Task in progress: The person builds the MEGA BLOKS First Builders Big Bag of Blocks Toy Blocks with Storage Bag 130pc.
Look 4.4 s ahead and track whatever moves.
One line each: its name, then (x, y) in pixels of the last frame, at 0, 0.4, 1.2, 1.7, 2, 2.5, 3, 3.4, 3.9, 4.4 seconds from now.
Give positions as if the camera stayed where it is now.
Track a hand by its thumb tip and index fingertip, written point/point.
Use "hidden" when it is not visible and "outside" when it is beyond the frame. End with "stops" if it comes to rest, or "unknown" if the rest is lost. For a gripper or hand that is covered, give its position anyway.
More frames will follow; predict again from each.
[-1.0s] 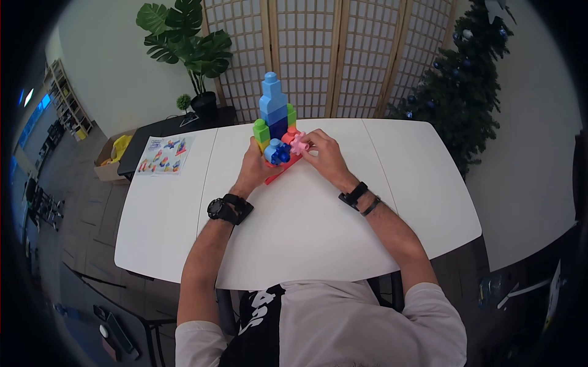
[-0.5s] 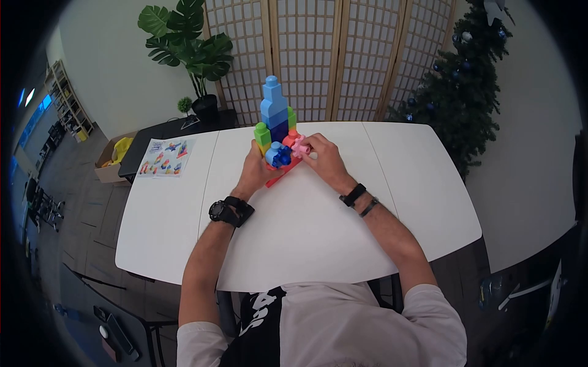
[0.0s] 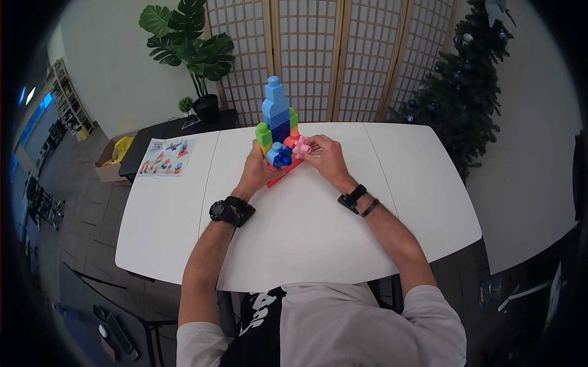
multicolored toy block tower with gears: (279, 138) (280, 137) (280, 137) (288, 137) (290, 135) stops
left hand: (285, 168)/(268, 142) (284, 168)/(269, 141) (285, 169)/(269, 141) (283, 174)/(278, 140) (282, 176)/(279, 149) (278, 177)/(276, 154) (275, 177)/(272, 158) (251, 187)/(252, 171) (106, 243)/(89, 232) (104, 295)/(98, 299)
right hand: (302, 150)/(304, 141) (303, 148)/(305, 142) (297, 164)/(295, 161) (323, 131)/(314, 127) (318, 142)/(309, 140) (313, 170)/(307, 148) (327, 171)/(323, 158) (347, 175)/(345, 166) (387, 178)/(385, 170) (387, 179)/(385, 170)

